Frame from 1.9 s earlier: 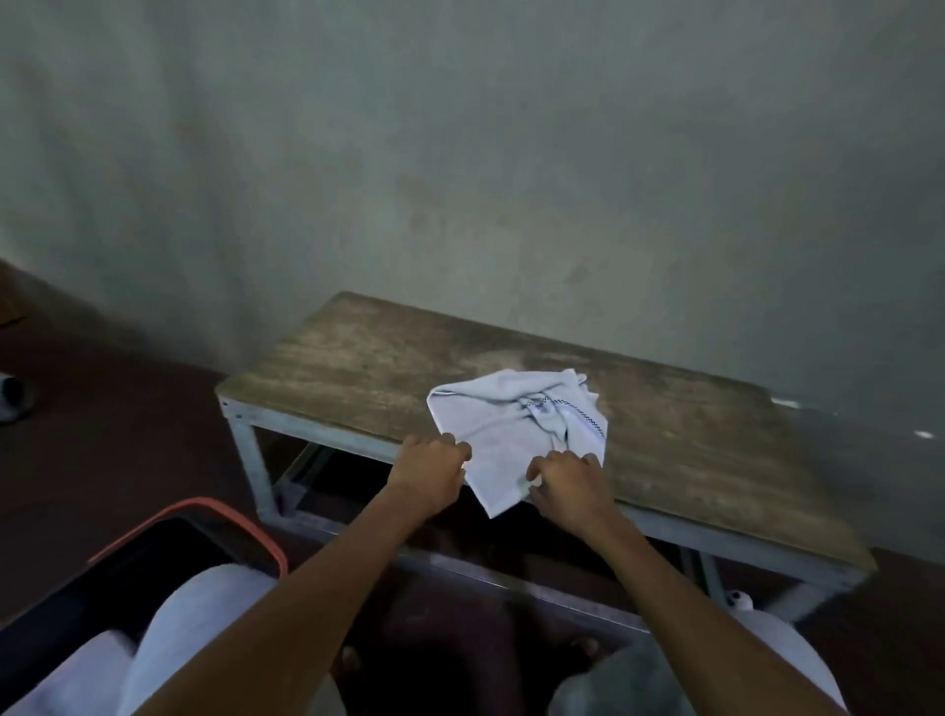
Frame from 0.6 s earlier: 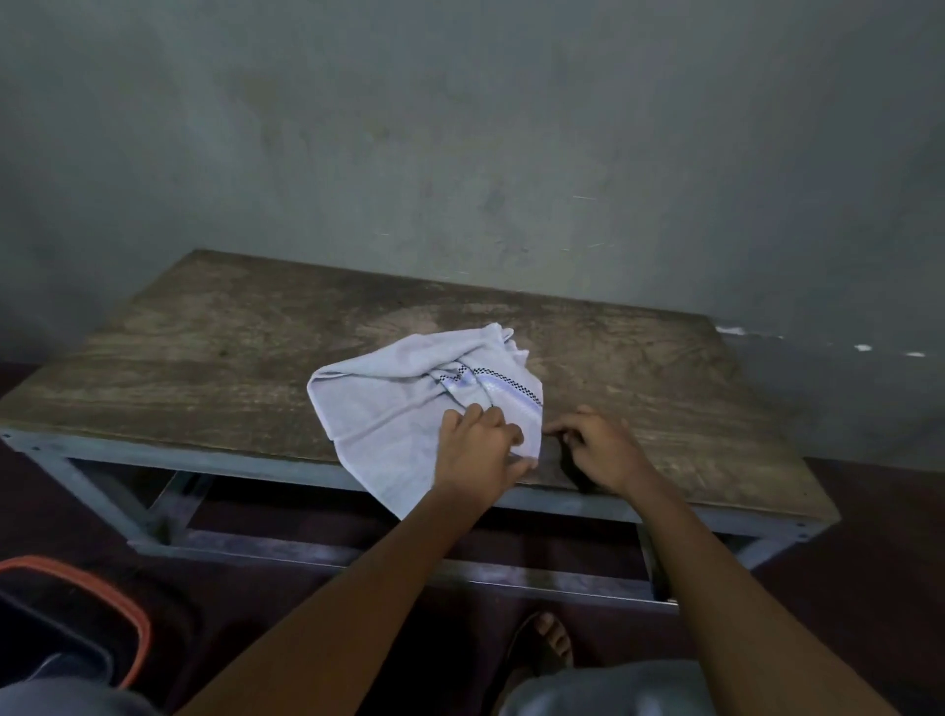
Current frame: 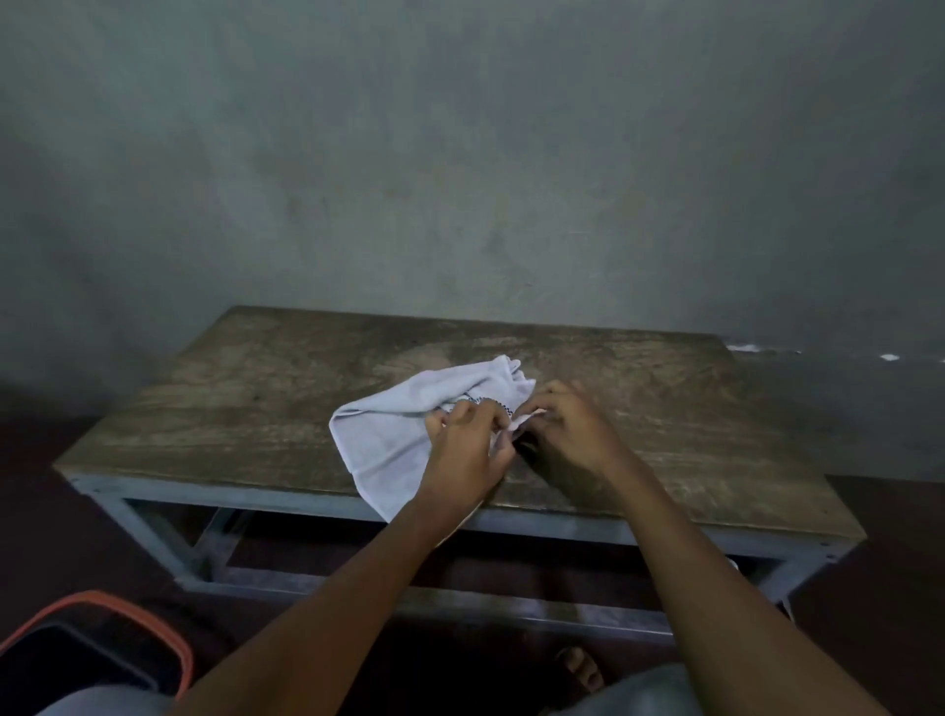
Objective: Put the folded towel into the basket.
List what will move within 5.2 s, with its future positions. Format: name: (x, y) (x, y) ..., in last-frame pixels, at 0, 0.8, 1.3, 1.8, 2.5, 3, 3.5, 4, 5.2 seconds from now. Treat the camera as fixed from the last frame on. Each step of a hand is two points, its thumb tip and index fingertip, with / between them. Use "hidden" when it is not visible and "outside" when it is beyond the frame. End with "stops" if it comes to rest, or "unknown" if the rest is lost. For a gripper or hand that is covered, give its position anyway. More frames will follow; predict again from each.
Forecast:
white towel with checkered stripe: (428, 428) (399, 369) (374, 385) (374, 413) (392, 363) (455, 311) (480, 189) outside (509, 313)
left hand: (505, 424)/(505, 417) (275, 118)/(279, 132) (323, 151)/(319, 153) (340, 206)/(337, 206) (321, 135)/(327, 151) (340, 209)/(277, 222) outside outside (389, 91)/(386, 94)
right hand: (518, 416)/(509, 415) (503, 187)/(499, 191) (323, 106)/(324, 97) (352, 187)/(342, 179) (364, 107)/(356, 100) outside outside outside (665, 87)/(662, 86)

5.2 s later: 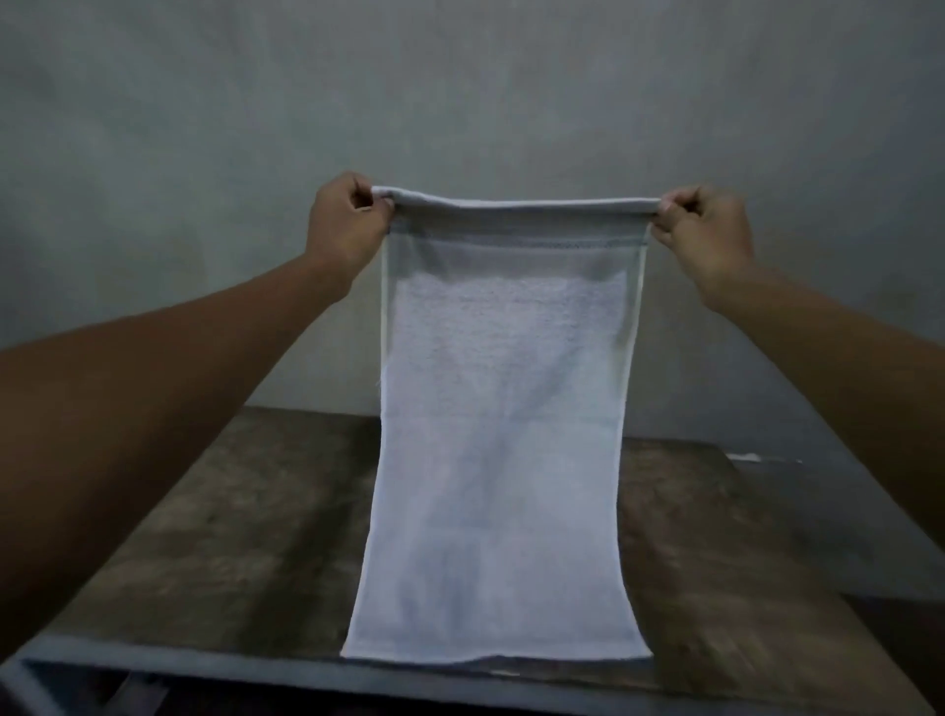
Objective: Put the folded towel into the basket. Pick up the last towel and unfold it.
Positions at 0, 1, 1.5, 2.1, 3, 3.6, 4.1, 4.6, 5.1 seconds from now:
white towel with checkered stripe: (505, 435) (492, 556) (491, 558) (501, 547) (596, 460) (559, 454) (564, 457) (546, 373) (510, 609)
left hand: (386, 213)/(383, 217) (359, 651)/(364, 624) (357, 664)/(352, 640) (335, 490)/(327, 486) (366, 251)/(316, 249) (324, 186)/(316, 206) (401, 301)/(388, 288) (382, 372)/(384, 360) (377, 586)/(378, 580)
right hand: (656, 220)/(655, 220) (639, 648)/(631, 640) (641, 643)/(630, 635) (671, 476)/(680, 479) (926, 175)/(926, 206) (880, 229)/(902, 267) (779, 277)/(795, 295) (732, 382)/(734, 381) (663, 590)/(657, 600)

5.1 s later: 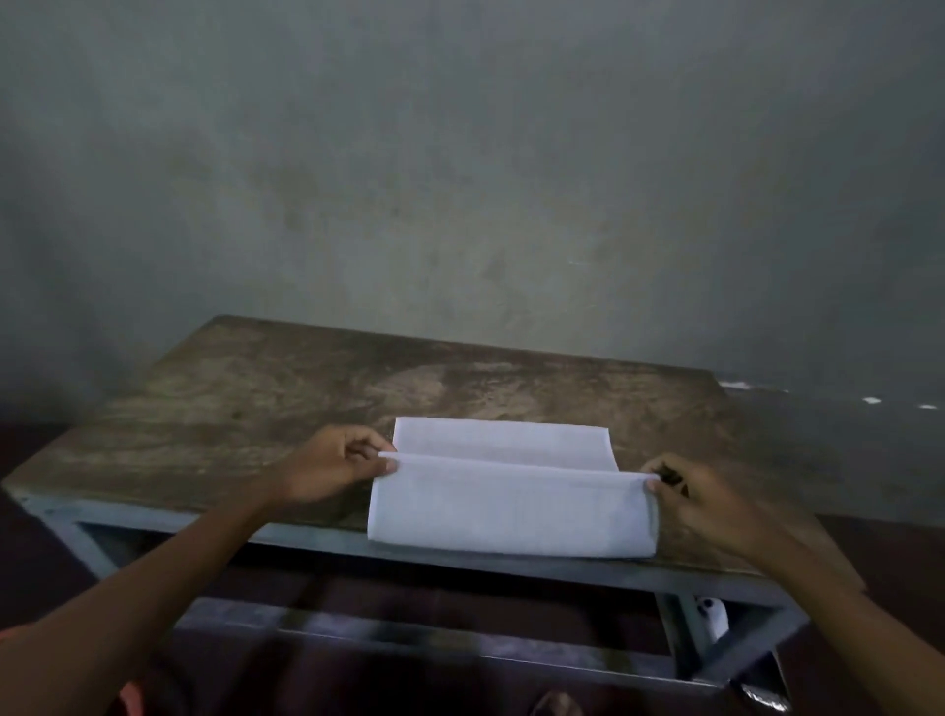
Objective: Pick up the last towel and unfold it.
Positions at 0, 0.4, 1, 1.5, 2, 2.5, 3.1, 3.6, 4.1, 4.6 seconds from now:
white towel with checkered stripe: (511, 490) (507, 465) (507, 467) (522, 383) (515, 443) (513, 441) (502, 440) (507, 442) stops
left hand: (394, 467)/(395, 463) (406, 412)/(408, 414) (409, 420)/(407, 422) (408, 415)/(412, 400) (413, 464)/(417, 457) (412, 469)/(414, 457) (459, 466)/(449, 425) (489, 415)/(477, 383) (447, 434)/(417, 401) (377, 429)/(381, 449)
right hand: (647, 480)/(641, 488) (603, 418)/(596, 420) (596, 432)/(602, 442) (643, 432)/(631, 417) (621, 499)/(607, 472) (616, 496)/(607, 482) (527, 473)/(526, 436) (516, 415)/(525, 386) (571, 438)/(595, 413) (540, 386)/(548, 379)

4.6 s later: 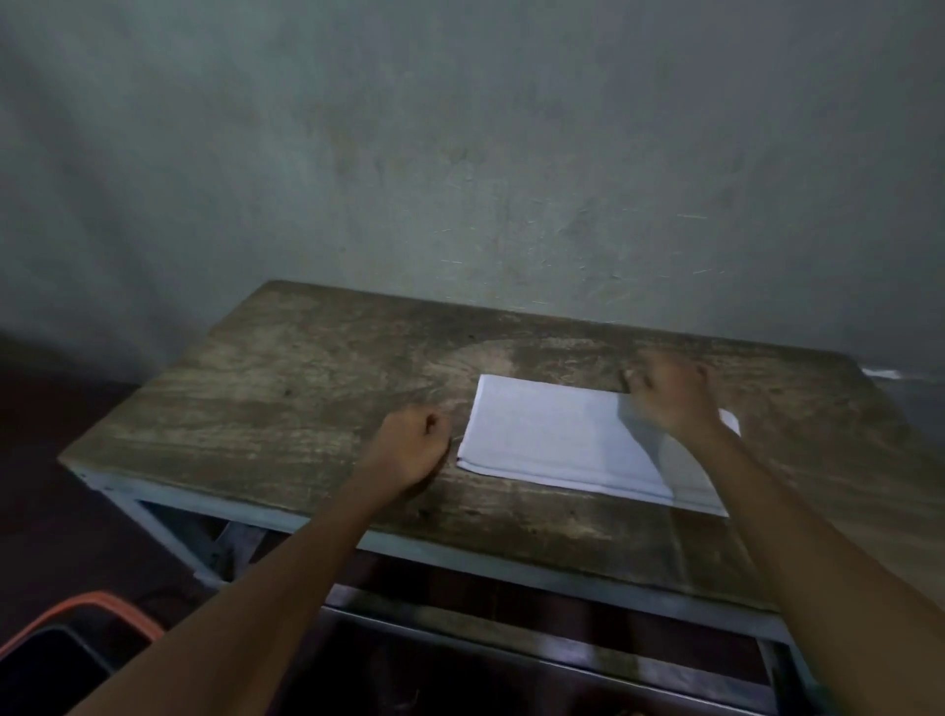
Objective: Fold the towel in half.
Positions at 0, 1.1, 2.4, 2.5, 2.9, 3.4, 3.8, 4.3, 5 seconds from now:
white towel with checkered stripe: (591, 443) (675, 433) (588, 500) (590, 499) (589, 496) (586, 487) (577, 486) (585, 485) (586, 490)
left hand: (441, 417)/(444, 439) (690, 462)/(689, 449) (575, 503)/(548, 486) (561, 483)/(538, 489) (545, 429)/(537, 441) (529, 406)/(514, 409) (536, 446)/(521, 418) (532, 556)/(553, 518) (555, 565)/(555, 543)
right hand: (635, 371)/(642, 362) (706, 363)/(701, 364) (621, 449)/(621, 434) (627, 451)/(640, 451) (640, 448)/(659, 463) (633, 422)/(647, 424) (599, 458)/(615, 423) (554, 468)/(546, 430) (559, 458)/(545, 429)

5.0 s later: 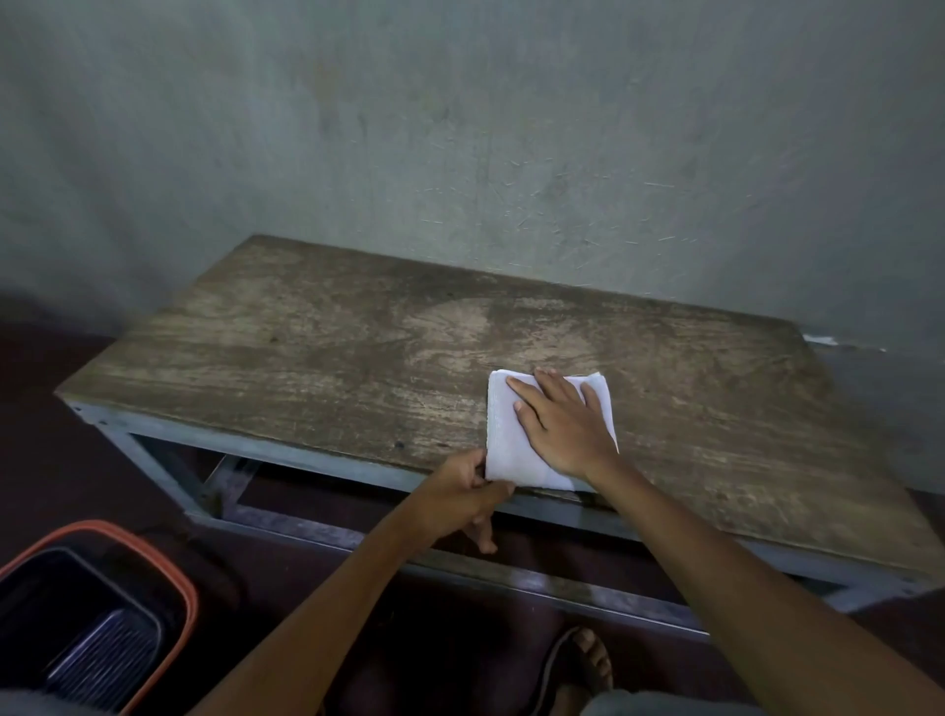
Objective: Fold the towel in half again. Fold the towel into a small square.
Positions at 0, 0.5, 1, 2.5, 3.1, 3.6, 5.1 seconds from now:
white towel with checkered stripe: (546, 431) (548, 430) (560, 424) (550, 418) (548, 419) (548, 406) (506, 422)
left hand: (512, 485)/(513, 469) (516, 470)/(492, 480) (563, 428)/(550, 387) (607, 397)/(570, 360) (545, 418)/(526, 371) (502, 387)/(493, 410) (453, 391)/(458, 384)
right hand: (522, 400)/(512, 376) (524, 398)/(514, 373) (599, 417)/(600, 389) (610, 476)/(614, 480) (558, 400)/(575, 366) (590, 406)/(603, 425) (541, 401)/(541, 399)

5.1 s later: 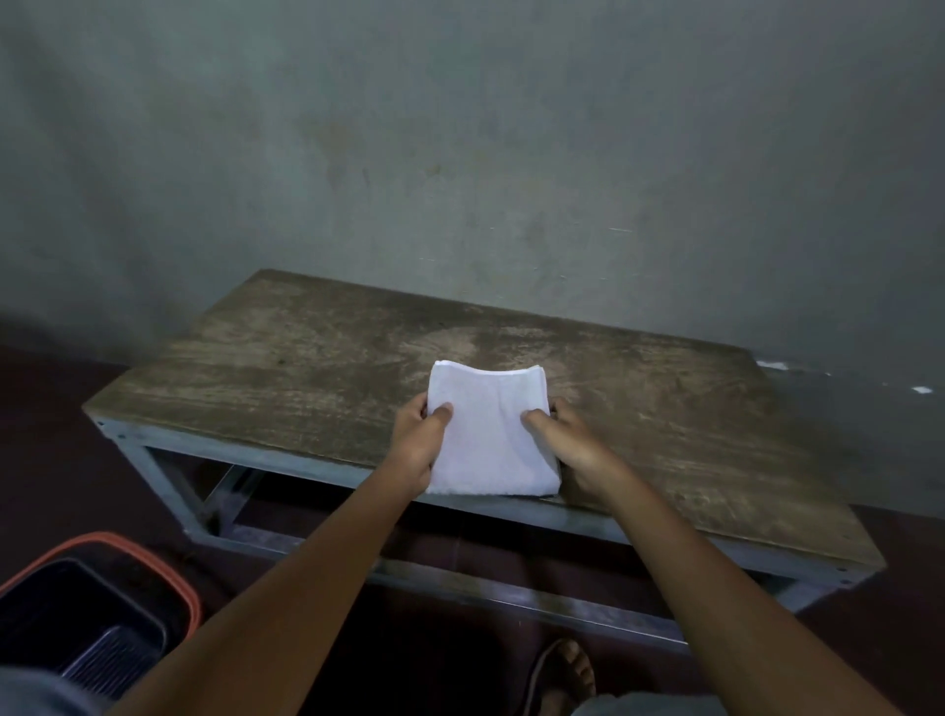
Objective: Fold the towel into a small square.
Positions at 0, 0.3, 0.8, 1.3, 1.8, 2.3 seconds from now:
white towel with checkered stripe: (490, 431) (394, 417) outside outside outside outside
left hand: (443, 404)/(448, 398) (340, 393)/(345, 384) outside outside outside outside
right hand: (520, 411)/(521, 411) (434, 395)/(438, 398) outside outside outside outside

